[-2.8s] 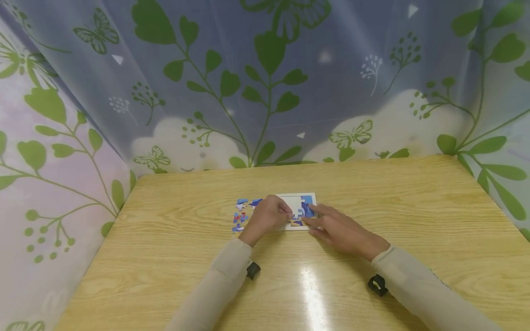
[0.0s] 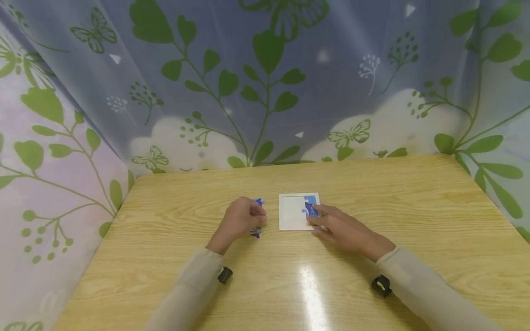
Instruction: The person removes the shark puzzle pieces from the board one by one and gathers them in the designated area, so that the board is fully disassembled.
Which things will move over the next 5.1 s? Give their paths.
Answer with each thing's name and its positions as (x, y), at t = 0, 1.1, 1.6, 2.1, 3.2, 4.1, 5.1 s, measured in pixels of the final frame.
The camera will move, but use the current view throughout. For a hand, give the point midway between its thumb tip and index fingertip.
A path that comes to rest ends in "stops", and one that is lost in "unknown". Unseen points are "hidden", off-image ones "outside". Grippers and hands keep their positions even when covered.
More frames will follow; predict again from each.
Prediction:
light blue corner puzzle piece: (310, 200) (310, 200) (311, 199) (305, 197) (271, 201) hidden (270, 202)
left hand: (266, 216) (305, 202) (306, 200) (299, 199) (268, 202) (278, 204) (303, 208)

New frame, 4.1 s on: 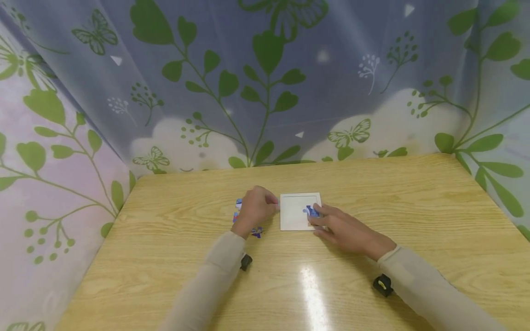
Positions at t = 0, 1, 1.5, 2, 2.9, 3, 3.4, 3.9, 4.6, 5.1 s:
dark blue shark puzzle piece: (311, 211) (311, 211) (313, 211) (313, 210) (292, 210) (287, 210) (273, 214) (272, 215) hidden hidden
left hand: (279, 203) (303, 208) (303, 209) (303, 208) (284, 208) (279, 208) (266, 213) (264, 214) (288, 213) (304, 215)

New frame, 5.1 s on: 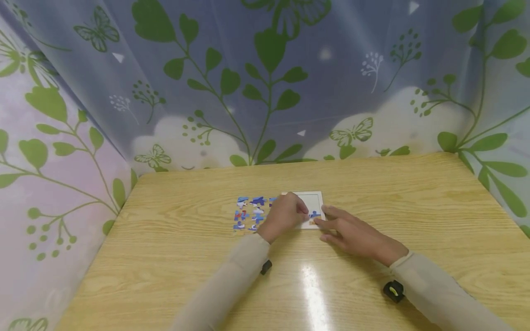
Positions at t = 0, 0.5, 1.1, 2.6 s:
orange and blue corner puzzle piece: (314, 217) (315, 217) (314, 216) (274, 230)
left hand: (306, 214) (308, 214) (307, 212) (268, 223)

